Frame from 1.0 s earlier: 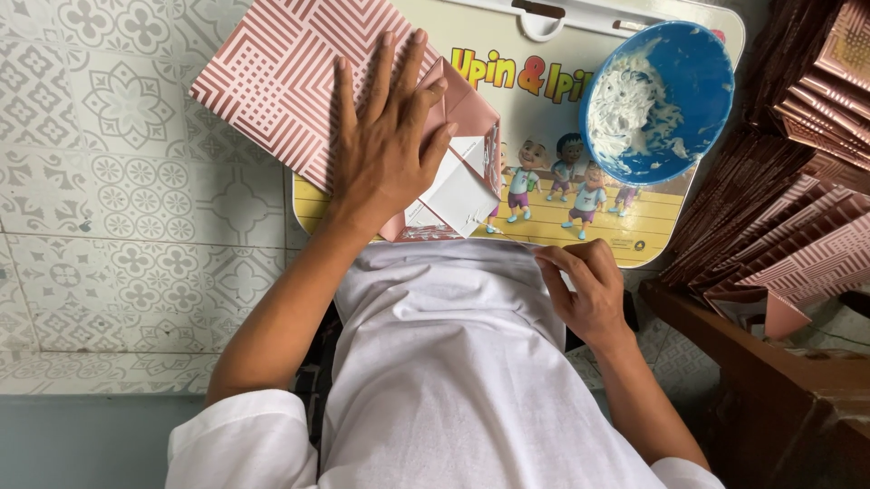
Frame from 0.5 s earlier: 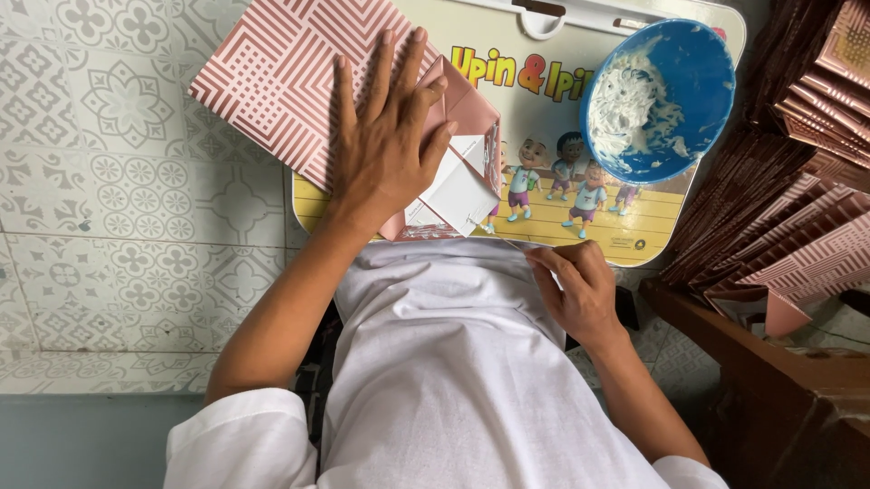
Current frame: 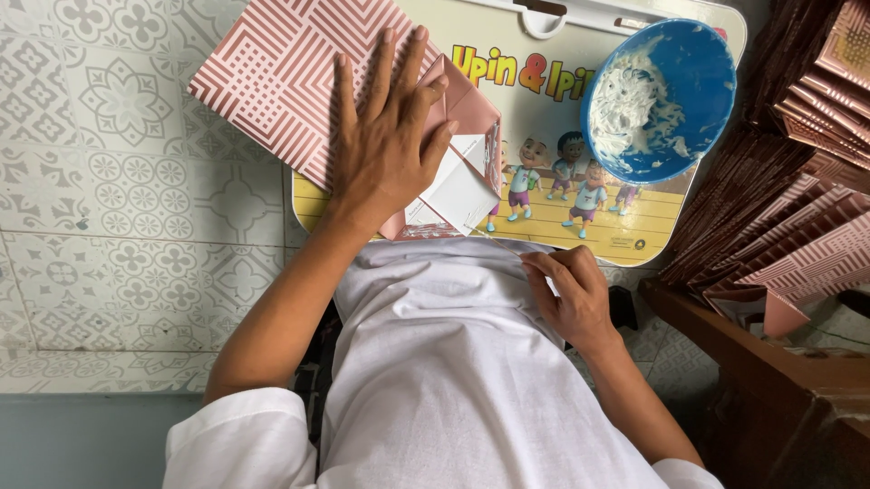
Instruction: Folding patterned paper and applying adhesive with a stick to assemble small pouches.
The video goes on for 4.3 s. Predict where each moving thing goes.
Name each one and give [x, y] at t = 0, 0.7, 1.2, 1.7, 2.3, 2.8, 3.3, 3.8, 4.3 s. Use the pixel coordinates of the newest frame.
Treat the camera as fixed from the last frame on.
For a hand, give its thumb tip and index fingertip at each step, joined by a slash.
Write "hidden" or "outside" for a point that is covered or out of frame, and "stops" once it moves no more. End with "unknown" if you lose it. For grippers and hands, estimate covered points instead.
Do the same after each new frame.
thin glue stick applicator: [503, 243] [500, 242] [507, 233] [516, 224] [520, 221] [522, 221] [522, 218] [522, 226] [516, 226]
right hand: [531, 262]/[528, 252] [529, 263]/[523, 255] [537, 253]/[534, 244] [549, 241]/[543, 233] [551, 240]/[549, 230] [555, 241]/[553, 234] [555, 237]/[552, 229] [553, 246]/[551, 238] [549, 248]/[544, 238]

